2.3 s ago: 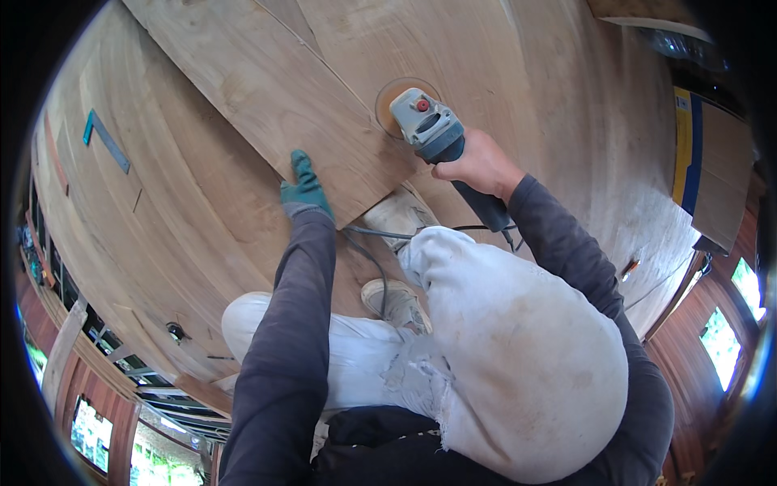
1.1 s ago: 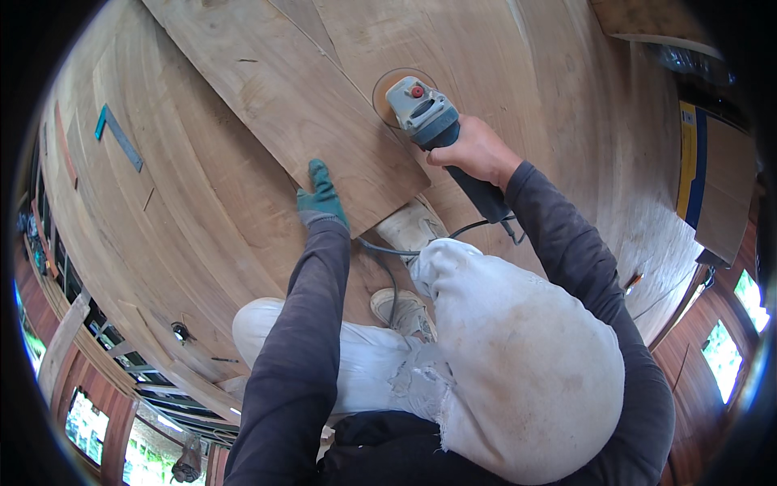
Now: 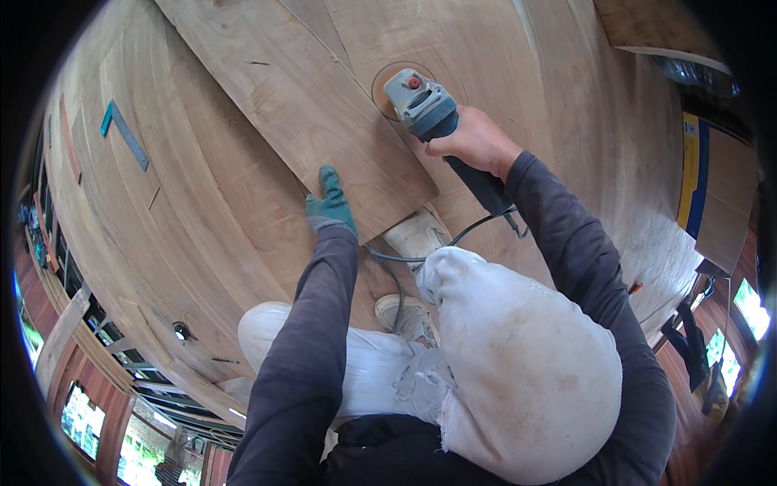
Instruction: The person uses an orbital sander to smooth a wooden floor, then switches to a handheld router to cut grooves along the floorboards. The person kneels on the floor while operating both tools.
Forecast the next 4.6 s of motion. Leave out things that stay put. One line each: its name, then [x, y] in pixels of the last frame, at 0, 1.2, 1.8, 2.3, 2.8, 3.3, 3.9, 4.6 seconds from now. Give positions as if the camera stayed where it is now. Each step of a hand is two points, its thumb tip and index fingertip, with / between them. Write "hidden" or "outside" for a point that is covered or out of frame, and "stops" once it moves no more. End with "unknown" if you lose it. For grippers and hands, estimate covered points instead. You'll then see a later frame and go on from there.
corded angle grinder with sanding disc: [436, 122] [431, 116] [431, 116] [428, 111] [429, 98] [488, 208] [481, 220] [475, 204]
long wide wooden plank: [265, 67] [276, 68] [282, 74] [283, 76] [284, 78] [290, 86] [295, 96] [293, 99]
left hand: [323, 168]/[320, 177] [335, 179]/[332, 188] [345, 189]/[337, 199] [347, 195]/[336, 199] [344, 201]/[340, 204] [348, 203]/[343, 209] [348, 206]/[341, 209] [341, 216]/[342, 212]
right hand: [434, 147]/[432, 135] [427, 142]/[425, 132] [428, 144]/[434, 135] [424, 140]/[433, 136] [424, 129]/[427, 123] [481, 234]/[482, 215] [475, 244]/[479, 226] [469, 229]/[472, 213]

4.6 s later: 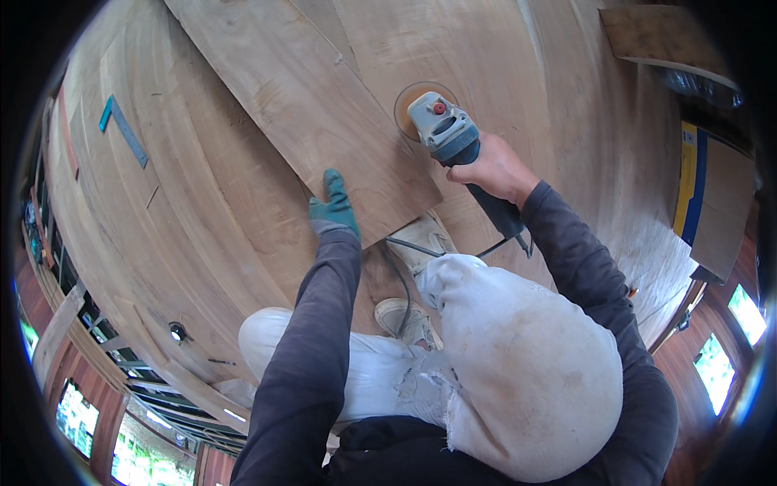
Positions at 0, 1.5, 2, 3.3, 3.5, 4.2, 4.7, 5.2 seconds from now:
corded angle grinder with sanding disc: [458, 147] [427, 107] [408, 78] [385, 35] [382, 30] [372, 9] outside [404, 28]
long wide wooden plank: [268, 64] [263, 62] [270, 60] [277, 45] [274, 43] [272, 33] [274, 31] [277, 27]
left hand: [317, 177]/[322, 178] [315, 193]/[324, 181] [334, 180]/[329, 188] [349, 173]/[339, 189] [349, 174]/[341, 189] [352, 166]/[342, 183] [357, 164]/[346, 182] [355, 161]/[345, 176]
right hand: [452, 174]/[457, 160] [422, 135]/[426, 123] [401, 107]/[410, 105] [382, 61]/[393, 60] [378, 57]/[390, 57] [368, 35]/[380, 34] [357, 17]/[370, 18] [400, 56]/[405, 52]

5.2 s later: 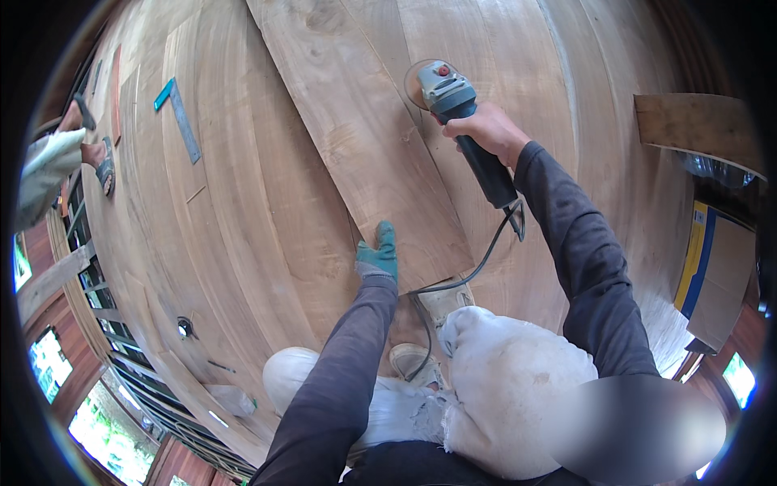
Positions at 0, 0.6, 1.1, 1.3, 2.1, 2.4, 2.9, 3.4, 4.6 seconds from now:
corded angle grinder with sanding disc: [456, 106] [454, 104] [451, 101] [450, 99] [456, 109] [462, 122] [475, 153] [533, 199] [520, 216]
long wide wooden plank: [336, 73] [339, 74] [341, 74] [341, 75] [342, 73] [340, 73] [339, 75] [325, 85] [280, 112]
left hand: [388, 221]/[373, 232] [390, 221]/[374, 232] [391, 220]/[376, 231] [393, 220]/[377, 231] [391, 219]/[377, 229] [390, 218]/[377, 229] [388, 217]/[376, 226] [380, 228]/[323, 219] [357, 241]/[315, 201]
right hand: [450, 133]/[452, 128] [445, 130]/[450, 129] [444, 127]/[449, 125] [442, 124]/[447, 125] [450, 134]/[457, 133] [457, 147]/[461, 145] [470, 177]/[469, 170] [519, 214]/[519, 203] [505, 230]/[503, 217]

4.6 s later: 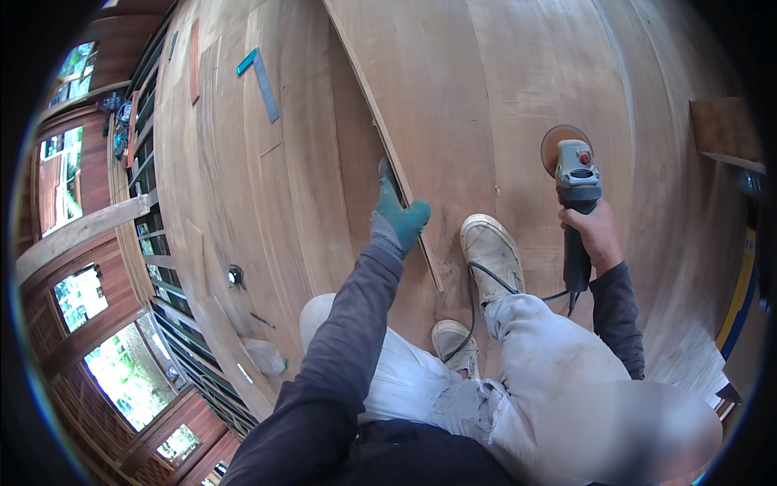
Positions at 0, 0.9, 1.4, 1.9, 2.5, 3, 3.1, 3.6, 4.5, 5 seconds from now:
corded angle grinder with sanding disc: [580, 200] [576, 202] [576, 202] [574, 200] [565, 197] [564, 194] [564, 194] [564, 198] [571, 192] [565, 191]
long wide wooden plank: [361, 75] [385, 80] [386, 75] [385, 97] [365, 102] [343, 54] [344, 51] [376, 33] [397, 56] [419, 72]
left hand: [420, 202]/[386, 162] [459, 188]/[407, 153] [463, 187]/[409, 153] [446, 191]/[399, 152] [417, 202]/[394, 156] [420, 207]/[384, 158] [421, 205]/[384, 158] [471, 188]/[418, 151] [424, 200]/[403, 209] [445, 231]/[431, 239]

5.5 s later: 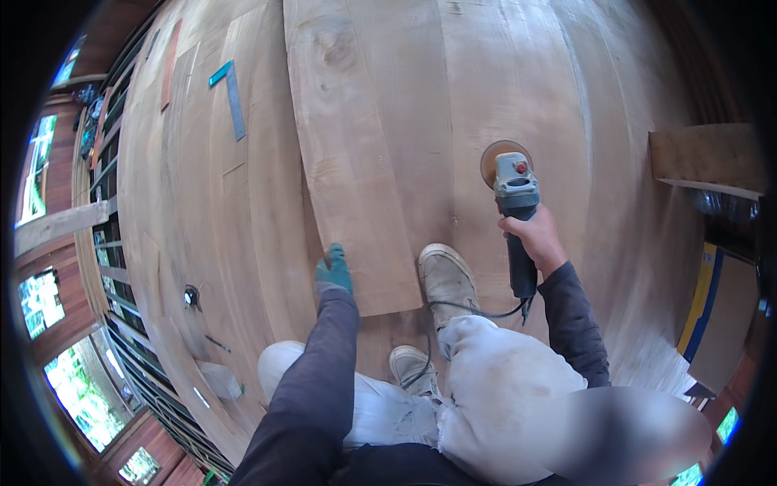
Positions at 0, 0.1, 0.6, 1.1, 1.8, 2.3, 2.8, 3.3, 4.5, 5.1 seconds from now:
corded angle grinder with sanding disc: [518, 204] [518, 205] [509, 202] [474, 176] [415, 156] [401, 143] [402, 144] [401, 141] [399, 130] [397, 121]
long wide wooden plank: [338, 95] [324, 103] stops
left hand: [339, 243]/[339, 258] [320, 244]/[321, 259] [316, 241]/[291, 245] [278, 171]/[261, 190] [287, 172]/[262, 193] [289, 172]/[263, 193] unknown
right hand: [503, 221]/[503, 209] [503, 221]/[503, 210] [494, 220]/[495, 208] [461, 196]/[461, 182] [396, 169]/[408, 159] [383, 156]/[396, 148] [384, 156]/[399, 147] [383, 153]/[398, 146] [381, 142]/[399, 139] [380, 133]/[396, 131]

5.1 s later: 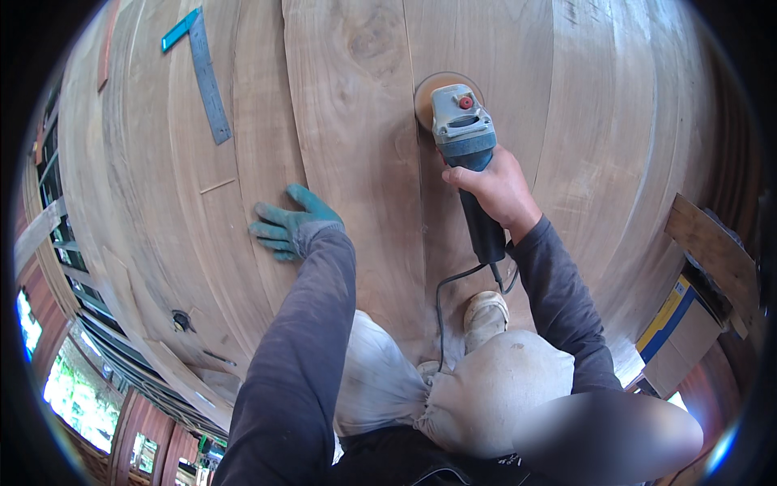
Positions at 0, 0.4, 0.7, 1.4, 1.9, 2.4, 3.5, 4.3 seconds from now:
corded angle grinder with sanding disc: [467, 153] [466, 142] [464, 134] [463, 113] [462, 98] [460, 83] [454, 34] [485, 124]
right hand: [449, 173]/[458, 159] [448, 162]/[457, 148] [445, 155]/[455, 143] [444, 133]/[453, 124] [441, 117]/[450, 110] [439, 102]/[447, 97] [434, 51]/[443, 60] [466, 143]/[468, 132]

